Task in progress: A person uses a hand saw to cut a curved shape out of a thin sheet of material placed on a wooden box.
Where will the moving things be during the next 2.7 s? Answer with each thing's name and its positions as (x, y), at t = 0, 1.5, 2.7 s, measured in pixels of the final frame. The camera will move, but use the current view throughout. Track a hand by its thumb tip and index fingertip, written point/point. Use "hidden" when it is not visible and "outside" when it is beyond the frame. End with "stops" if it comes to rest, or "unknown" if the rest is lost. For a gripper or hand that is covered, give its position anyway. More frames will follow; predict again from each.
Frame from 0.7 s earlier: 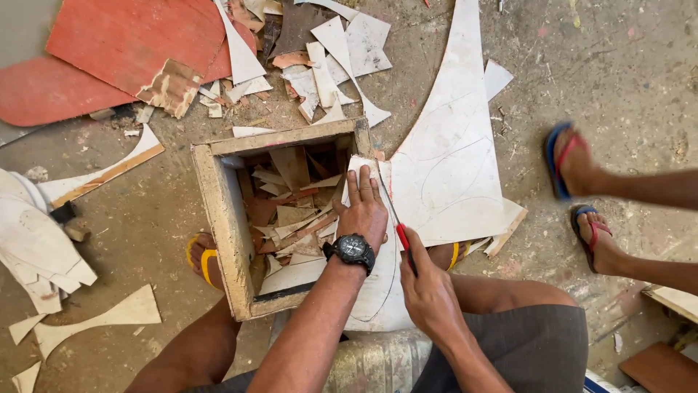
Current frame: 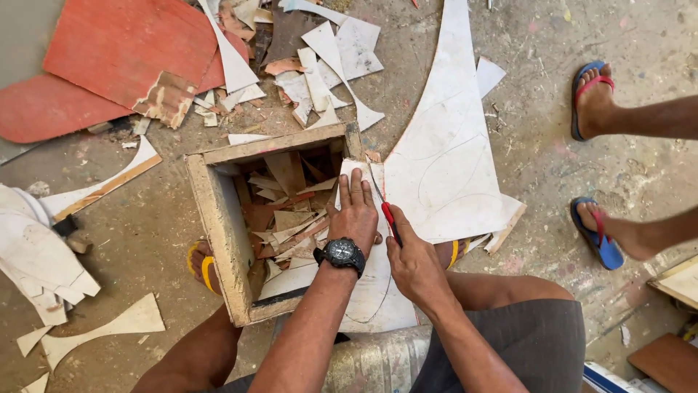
red-handled hand saw: (387, 210) (411, 261) (397, 238)
right hand: (390, 240)/(390, 205) (413, 298)/(416, 256) (396, 271)/(396, 231)

